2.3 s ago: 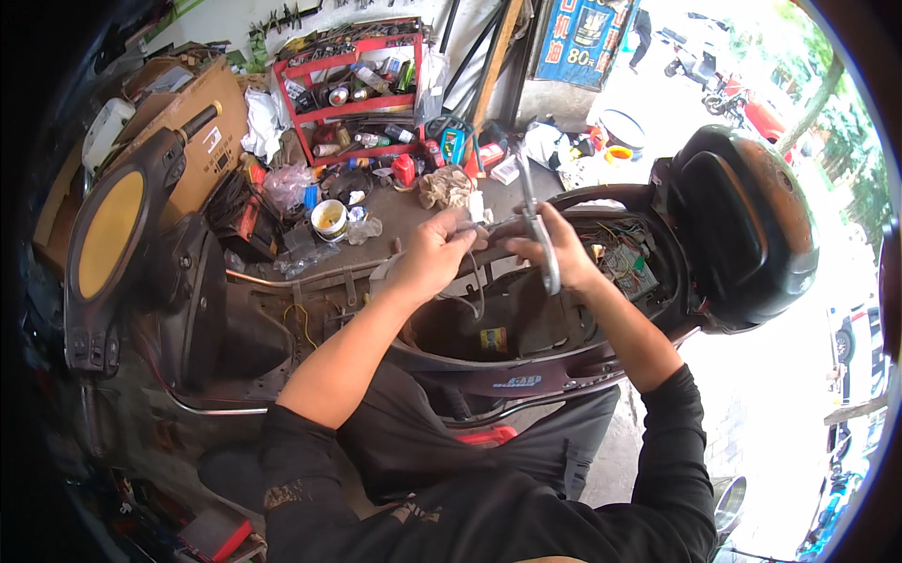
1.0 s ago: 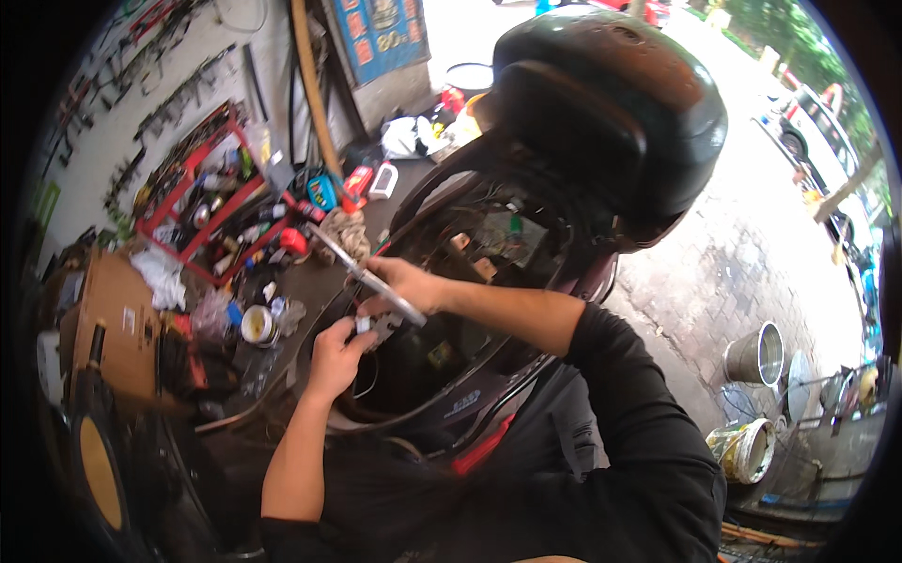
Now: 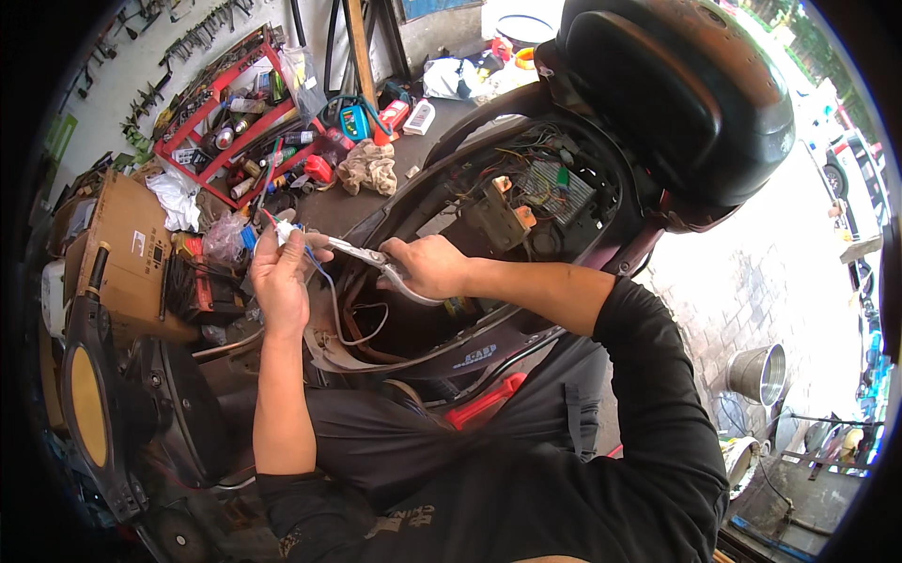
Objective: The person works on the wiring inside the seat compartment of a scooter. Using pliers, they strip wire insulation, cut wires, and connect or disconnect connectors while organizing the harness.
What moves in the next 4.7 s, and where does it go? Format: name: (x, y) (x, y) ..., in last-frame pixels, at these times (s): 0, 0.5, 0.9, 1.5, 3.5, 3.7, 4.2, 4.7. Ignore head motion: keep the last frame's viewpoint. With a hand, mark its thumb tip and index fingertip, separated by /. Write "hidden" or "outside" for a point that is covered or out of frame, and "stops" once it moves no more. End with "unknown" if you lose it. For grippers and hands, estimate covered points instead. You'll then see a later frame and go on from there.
gray-handled metal scissors: (378, 262) (401, 227) (415, 231) (423, 228) (379, 267) (377, 267) (418, 269) (427, 264)
short gray cable with white plug: (330, 284) (146, 305) (196, 316) hidden hidden hidden hidden hidden
multicolored wire harness with connectors: (519, 155) (519, 155) (519, 155) (519, 155) (498, 177) (492, 203) (508, 203) (499, 202)
left hand: (293, 232)/(294, 214) (50, 267)/(48, 243) (207, 321)/(206, 315) (260, 358)/(255, 356) (390, 194)/(398, 203) (382, 196)/(388, 209) (445, 213)/(449, 221) (460, 210)/(468, 221)
right hand: (384, 285)/(389, 251) (387, 248)/(403, 220) (402, 251)/(410, 219) (410, 251)/(417, 221) (455, 176)/(449, 170) (448, 265)/(443, 259) (469, 274)/(460, 264) (457, 276)/(447, 267)

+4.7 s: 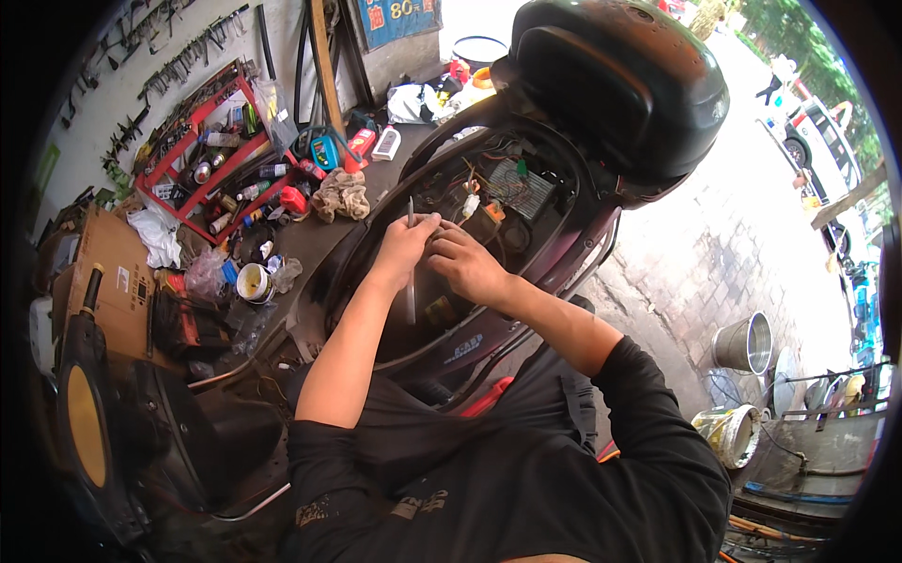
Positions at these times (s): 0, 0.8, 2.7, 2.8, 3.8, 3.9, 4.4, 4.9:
gray-handled metal scissors: (410, 265) (395, 257) (386, 253) (388, 254) (398, 279) (395, 296) (402, 334) (390, 336)
finned metal controller box: (520, 189) (510, 185) (501, 181) (499, 180) (512, 194) (503, 294) (523, 343) (456, 379)
multicolored wire harness with connectors: (469, 205) (439, 172) (422, 173) (425, 176) (433, 220) (437, 247) (463, 289) (461, 279)
left hand: (436, 213)/(444, 222) (399, 194)/(404, 208) (379, 183)/(383, 197) (383, 183)/(388, 199) (390, 198)/(432, 223) (395, 209)/(439, 235) (427, 271)/(429, 274) (469, 288)/(457, 279)
right hand: (439, 272)/(429, 264) (507, 179)/(508, 166) (500, 229)/(502, 166) (495, 221)/(504, 162) (504, 228)/(493, 157) (505, 322)/(490, 262) (499, 384)/(498, 347) (452, 388)/(448, 356)

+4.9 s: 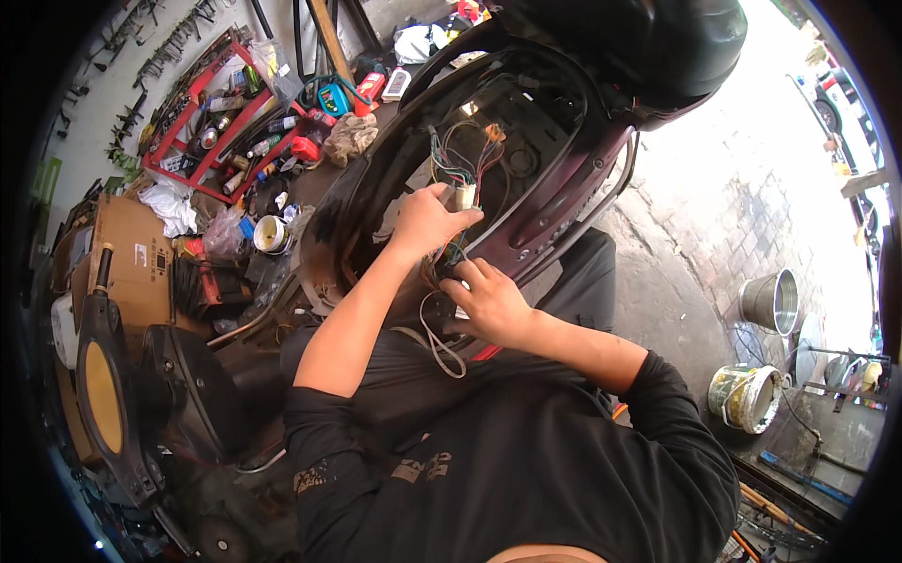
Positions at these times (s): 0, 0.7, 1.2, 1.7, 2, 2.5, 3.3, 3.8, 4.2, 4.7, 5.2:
gray-handled metal scissors: (386, 268) (368, 273) (359, 271) (360, 261) (390, 247) (391, 188) (388, 244) (414, 165) (423, 171) stops
multicolored wire harness with connectors: (464, 207) (421, 221) (433, 228) (435, 222) (440, 222) (446, 219) (443, 226) stops
left hand: (471, 215)/(458, 207) (410, 213)/(409, 204) (391, 229)/(390, 224) (386, 205)/(389, 211) (418, 185)/(423, 191) (401, 201)/(393, 204) (419, 189)/(417, 193) (439, 175)/(437, 171) (448, 174)/(438, 180) (436, 177)/(436, 176) (439, 179)/(437, 178)
right hand: (453, 322)/(447, 287) (412, 189)/(415, 192) (440, 165)/(433, 185) (437, 182)/(429, 193) (443, 169)/(432, 183) (463, 149)/(449, 156) (444, 193)/(432, 193) (430, 209)/(422, 214) (434, 220)/(445, 226) (440, 228)/(445, 228) (448, 218)/(437, 225)

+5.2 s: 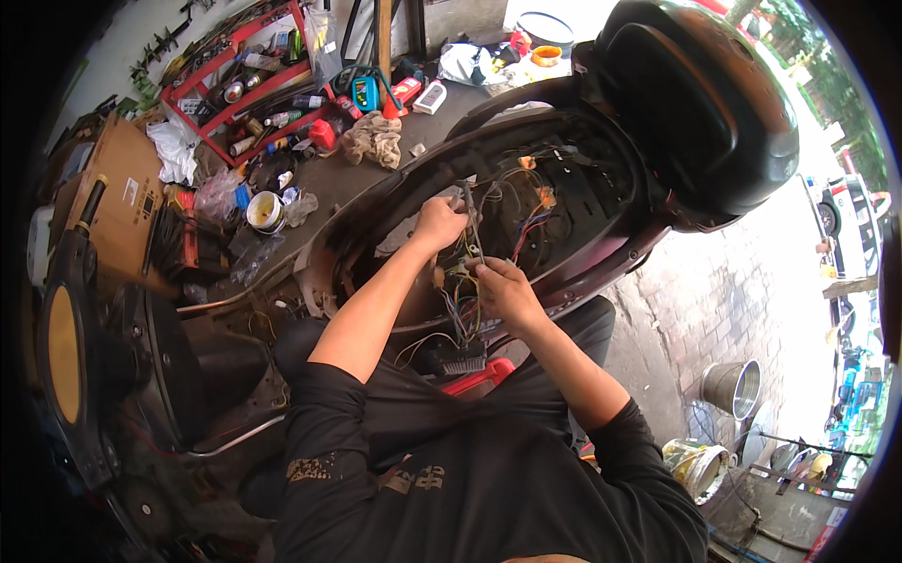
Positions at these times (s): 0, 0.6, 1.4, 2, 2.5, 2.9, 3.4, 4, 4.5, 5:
gray-handled metal scissors: (455, 204) (446, 205) (435, 213) (408, 269) (403, 269) (400, 249) (419, 246) (419, 234) (417, 230) (411, 224)
multicolored wire harness with connectors: (464, 269) (466, 269) (461, 262) (452, 274) (446, 281) (445, 280) (453, 275) (457, 266) (462, 260) (457, 258)
left hand: (471, 217)/(468, 215) (464, 221)/(466, 218) (459, 222)/(459, 218) (449, 228)/(450, 225) (438, 240)/(441, 240) (438, 200)/(439, 213) (454, 205)/(455, 212) (448, 195)/(447, 201) (428, 184)/(431, 192) (433, 183)/(435, 187)
right hand: (480, 265)/(466, 268) (503, 246)/(487, 250) (470, 203)/(464, 198) (459, 178)/(444, 190) (453, 187)/(440, 204) (450, 206)/(432, 220) (450, 227)/(442, 234) (449, 220)/(446, 217) (447, 218)/(445, 216) (441, 220)/(442, 219)

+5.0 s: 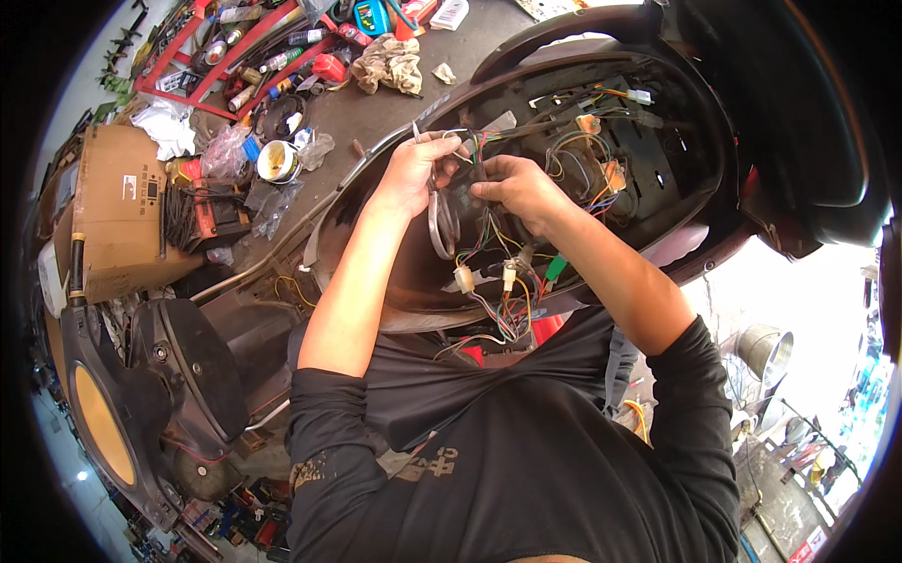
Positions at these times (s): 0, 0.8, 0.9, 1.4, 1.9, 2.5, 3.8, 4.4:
gray-handled metal scissors: (433, 194) (436, 195) (437, 192) (424, 185) (439, 189) (433, 190) (436, 212) (439, 210)
left hand: (455, 139)/(459, 143) (454, 131)/(464, 137) (454, 130)/(465, 135) (450, 127)/(454, 131) (466, 128)/(474, 126) (466, 134)/(467, 143) (486, 159)/(478, 173) (481, 161)/(482, 166)
right hand: (470, 186)/(471, 182) (473, 161)/(463, 168) (472, 164)/(461, 169) (473, 165)/(463, 175) (496, 191)/(501, 177) (474, 255)/(471, 251) (488, 263)/(502, 263) (494, 160)/(507, 142)

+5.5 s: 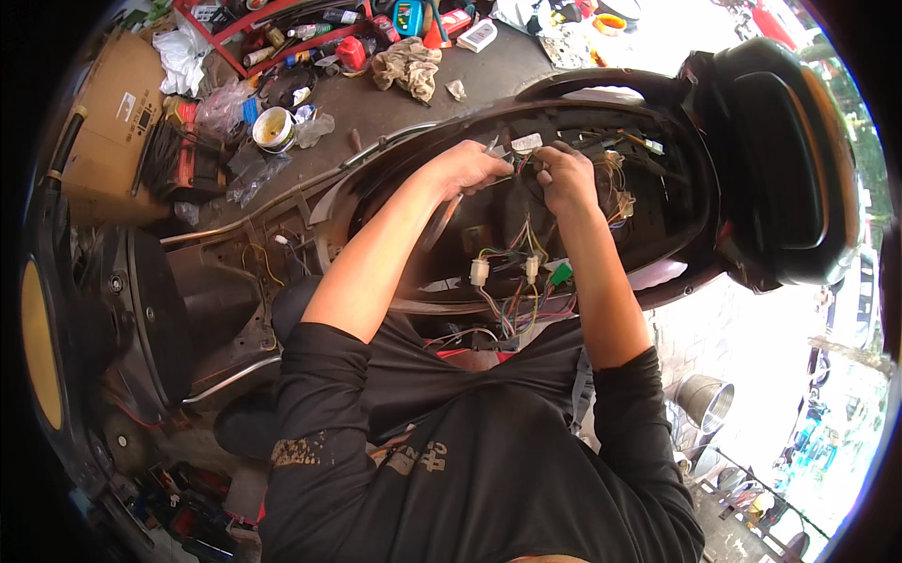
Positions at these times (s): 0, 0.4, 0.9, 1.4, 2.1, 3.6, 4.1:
gray-handled metal scissors: (454, 204) (458, 201) (459, 194) (450, 186) (399, 208) (550, 156) (536, 159)
multicolored wire harness with connectors: (524, 236) (515, 240) (514, 243) (516, 251) (516, 251) (513, 231) (500, 239)
left hand: (515, 169)/(501, 176) (513, 164)/(503, 169) (511, 152)/(503, 163) (490, 122)/(487, 135) (350, 124)/(406, 123) (499, 132)/(502, 142) (501, 162)/(496, 173)
right hand: (538, 148)/(540, 146) (525, 151)/(522, 148) (513, 185)/(507, 171) (566, 224)/(557, 213) (430, 244)/(440, 214) (579, 178)/(587, 159) (552, 168)/(565, 154)

